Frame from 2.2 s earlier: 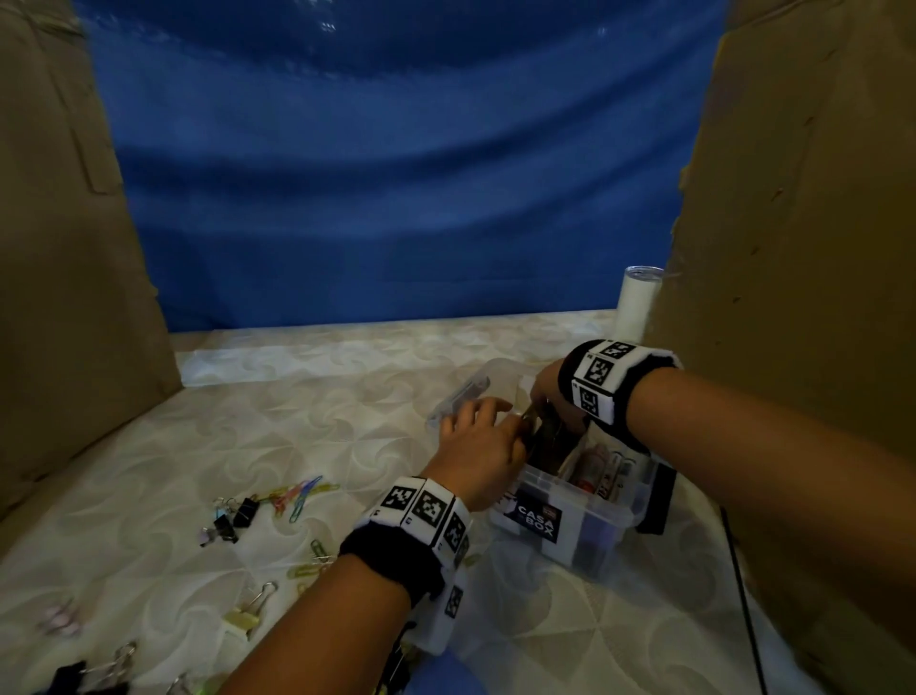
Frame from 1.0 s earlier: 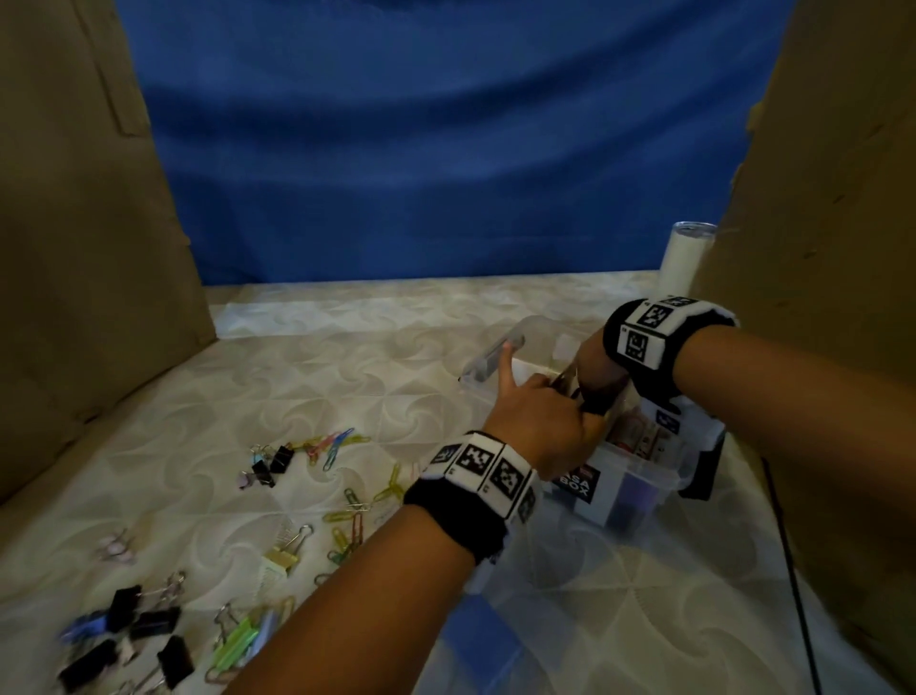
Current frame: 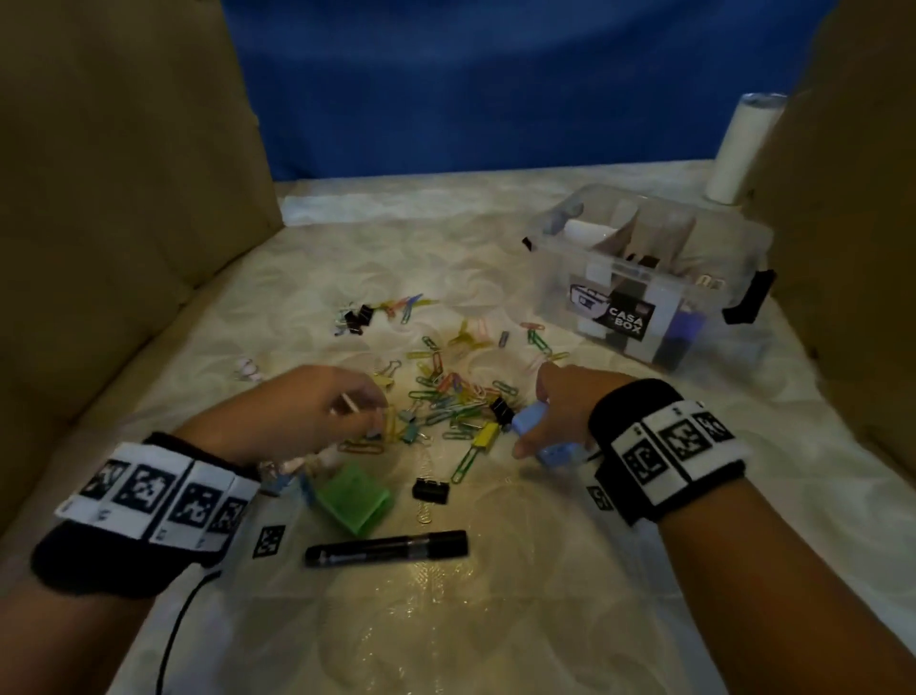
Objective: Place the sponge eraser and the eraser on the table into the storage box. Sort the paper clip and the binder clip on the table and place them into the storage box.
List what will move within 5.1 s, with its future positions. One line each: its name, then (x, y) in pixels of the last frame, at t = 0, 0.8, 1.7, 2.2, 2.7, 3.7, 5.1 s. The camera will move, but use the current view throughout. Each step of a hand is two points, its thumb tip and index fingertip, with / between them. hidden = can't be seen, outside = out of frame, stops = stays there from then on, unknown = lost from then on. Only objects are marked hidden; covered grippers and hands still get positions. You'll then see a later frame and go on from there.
blue sponge eraser: (544, 433) (555, 352) (669, 244) hidden hidden hidden hidden
green eraser: (352, 497) (370, 406) (410, 377) (457, 341) (580, 224) (640, 269) (643, 254)
black marker: (386, 549) (386, 549) (386, 549) (386, 549) hidden hidden (734, 198)
left hand: (386, 415)/(393, 411) (382, 441)/(382, 385) (430, 401)/(426, 361) (465, 352)/(472, 324) (601, 225)/(588, 195) (608, 260)/(590, 230) (347, 458)/(355, 418)
right hand: (513, 450)/(541, 400) (529, 373)/(540, 337) (624, 261)/(646, 208) (642, 243)/(647, 223) (561, 212)/(593, 227) (652, 258)/(657, 236) (723, 224)/(733, 237)

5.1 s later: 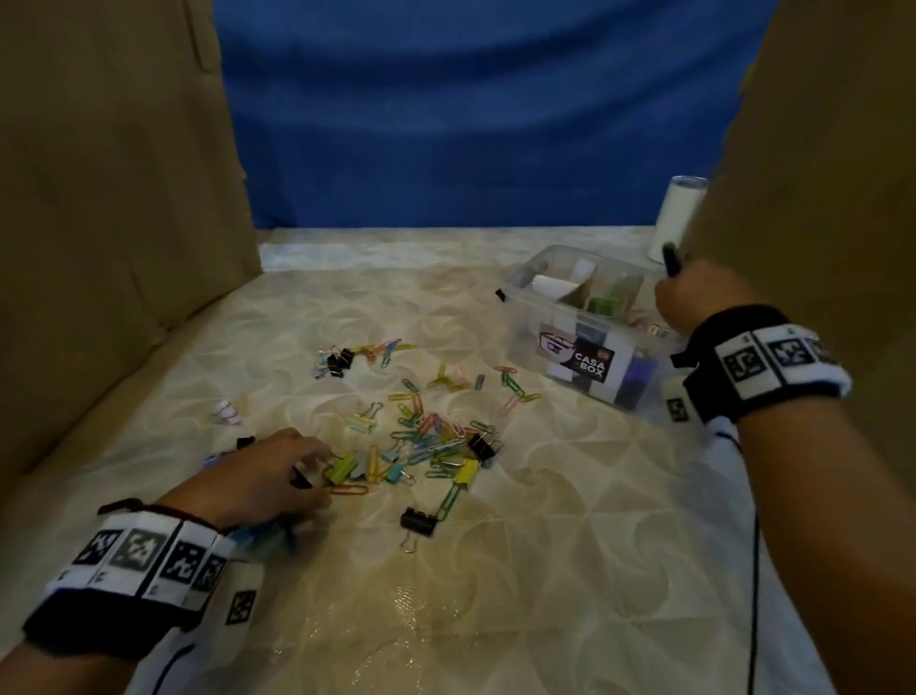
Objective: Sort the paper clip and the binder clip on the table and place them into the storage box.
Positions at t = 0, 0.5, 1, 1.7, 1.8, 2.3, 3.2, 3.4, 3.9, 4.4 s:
black marker: (673, 262) (663, 296) (655, 325) stops
bright yellow binder clip: (467, 471) (467, 471) (467, 471) (466, 468) (465, 473) (466, 416) (462, 509) (462, 530) hidden hidden
black binder clip: (418, 522) (418, 522) (418, 522) (418, 522) (418, 522) (418, 522) (416, 513) (420, 498) (573, 215) hidden
light green binder clip: (341, 469) (341, 469) (341, 471) (333, 451) (331, 448) (325, 433) hidden hidden hidden hidden
pale blue binder clip: (358, 467) (358, 467) (358, 467) (354, 448) (354, 445) (351, 430) (376, 432) (363, 423) (348, 423) (335, 443)
left hand: (331, 498)/(338, 458) (338, 479)/(347, 439) (338, 482)/(358, 454) (368, 470)/(356, 448) (369, 481)/(358, 450) (358, 439)/(350, 420) (385, 447)/(365, 447) (378, 440)/(359, 438) (370, 435)/(357, 437) (364, 454)/(344, 454)
right hand: (666, 283)/(674, 294) (552, 316)/(559, 324) (477, 451)/(473, 438) (456, 483)/(468, 457) (451, 484)/(467, 461) (483, 409)/(463, 400) (415, 522)/(406, 484) (412, 517)/(417, 496) (559, 222)/(574, 237) (537, 231)/(560, 235)

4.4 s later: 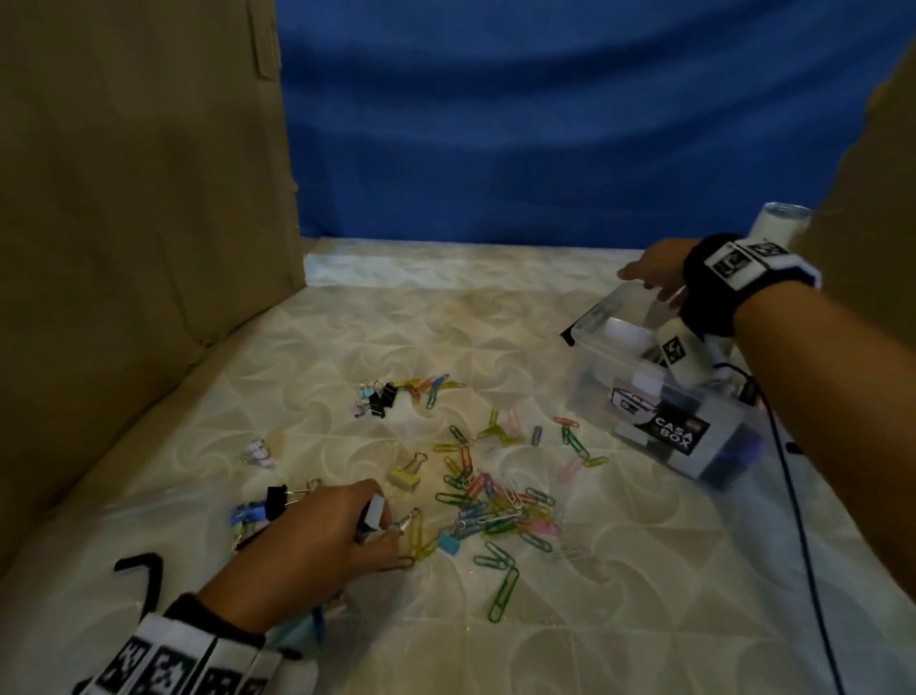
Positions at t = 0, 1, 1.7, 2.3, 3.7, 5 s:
clear plastic storage box: (673, 394) (673, 394) (673, 394) (673, 394) (673, 394) (693, 388)
bunch of small binder clips: (376, 400) (376, 400) (376, 400) (369, 400) (432, 434) hidden
left hand: (406, 530)/(384, 525) (650, 308)/(647, 286) (434, 343)/(449, 328) (317, 464)/(317, 421) (401, 409)/(419, 389) (400, 463)/(383, 467)
right hand: (615, 268)/(639, 271) (669, 417)/(684, 359) (655, 402)/(661, 364) (372, 405)/(372, 394) (428, 426)/(441, 408) (710, 408)/(727, 407)

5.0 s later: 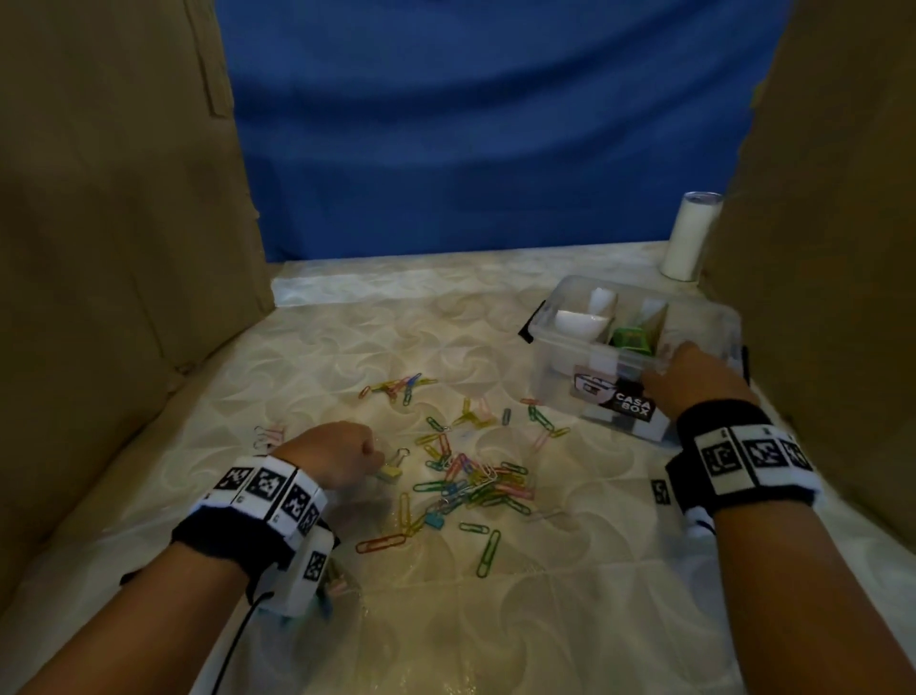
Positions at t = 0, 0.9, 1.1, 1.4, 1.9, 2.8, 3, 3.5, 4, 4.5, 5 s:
clear plastic storage box: (634, 355) (673, 390) (673, 390) (672, 391) (676, 385) (642, 380) stops
pale yellow binder clip: (391, 469) (391, 469) (388, 468) (393, 470) (525, 361) hidden hidden hidden hidden hidden hidden
black binder clip: (324, 538) (324, 538) (324, 538) (324, 538) (324, 538) (324, 538) (324, 538) (324, 538) (320, 537) (385, 518) hidden
blue binder clip: (291, 593) (291, 593) (291, 593) (291, 593) (291, 593) (291, 593) (291, 593) (291, 593) (291, 593) (291, 593) (347, 580)
left hand: (384, 454)/(368, 461) (393, 480)/(375, 460) (388, 478)/(376, 460) (384, 478)/(379, 465) (523, 367)/(513, 354) (620, 317)/(642, 287) (590, 319)/(604, 295) (327, 490)/(345, 466) (253, 604)/(255, 550) (256, 589)/(259, 541) (262, 587)/(264, 553)
right hand: (647, 369)/(663, 367) (586, 286)/(603, 317) (602, 291)/(608, 303) (613, 350)/(622, 334) (666, 398)/(699, 359) (653, 427)/(679, 387) (644, 419)/(673, 376) (481, 471)/(482, 418) (322, 540)/(297, 532) (383, 514)/(367, 507) (326, 583)/(315, 571)

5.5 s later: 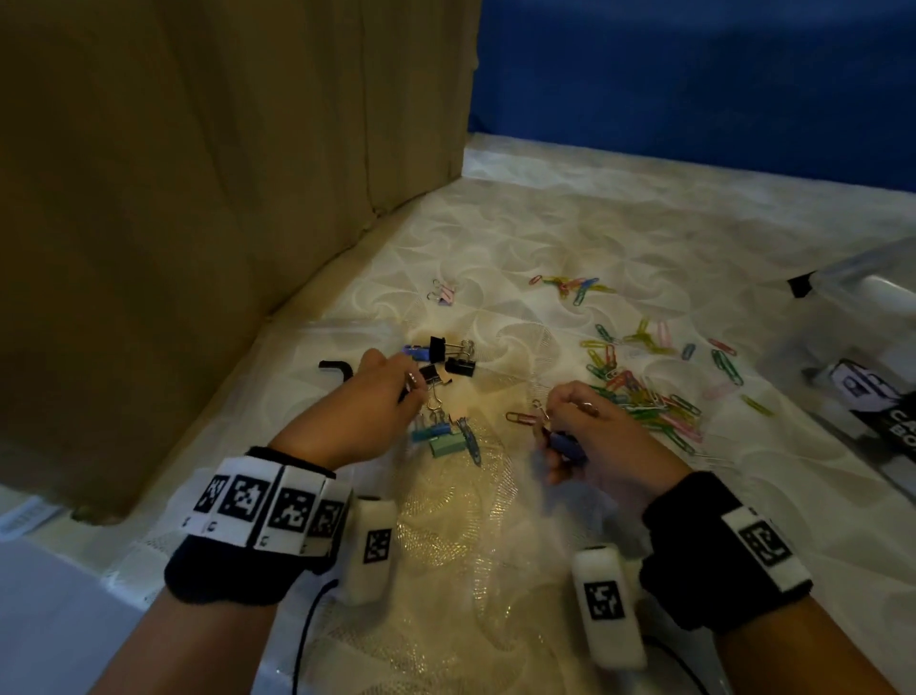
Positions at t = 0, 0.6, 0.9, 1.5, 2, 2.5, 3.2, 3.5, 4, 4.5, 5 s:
left hand: (428, 386)/(427, 393) (419, 415)/(430, 410) (425, 422)/(430, 413) (502, 419)/(487, 413) (558, 404)/(554, 419) (642, 367)/(649, 390) (887, 275)/(877, 276) outside (626, 249)/(657, 244) (499, 447)/(507, 411) (481, 431)/(489, 420)
right hand: (539, 410)/(542, 410) (446, 440)/(462, 436) (429, 441)/(457, 415) (706, 341)/(745, 343) outside outside outside outside outside (533, 385)/(524, 336) (499, 403)/(493, 385)

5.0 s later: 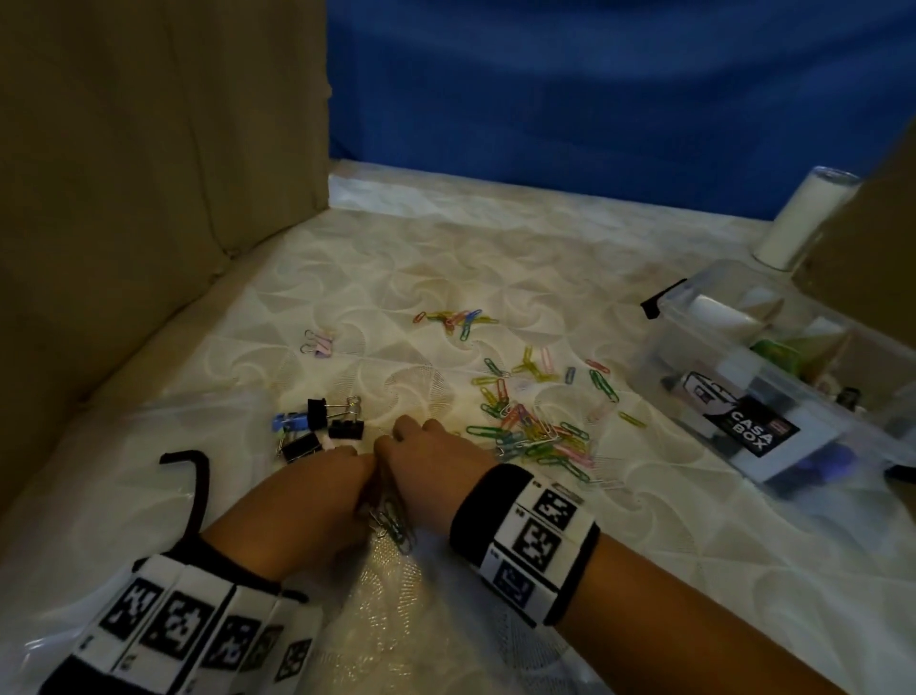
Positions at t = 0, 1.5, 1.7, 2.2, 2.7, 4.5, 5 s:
black binder clip: (301, 447) (301, 447) (301, 447) (325, 441) hidden hidden hidden
blue binder clip: (292, 421) hidden hidden hidden (271, 344) (556, 314) hidden
left hand: (377, 506)/(385, 489) (290, 391)/(285, 409) (303, 412)/(281, 395) (314, 391)/(278, 404) (280, 317)/(279, 333) (563, 326)/(542, 319) unknown
right hand: (393, 469)/(386, 446) (370, 462)/(381, 417) (396, 432)/(403, 400) (332, 435)/(345, 411) (356, 468)/(349, 426) (842, 376)/(843, 385) (834, 382)/(832, 378)

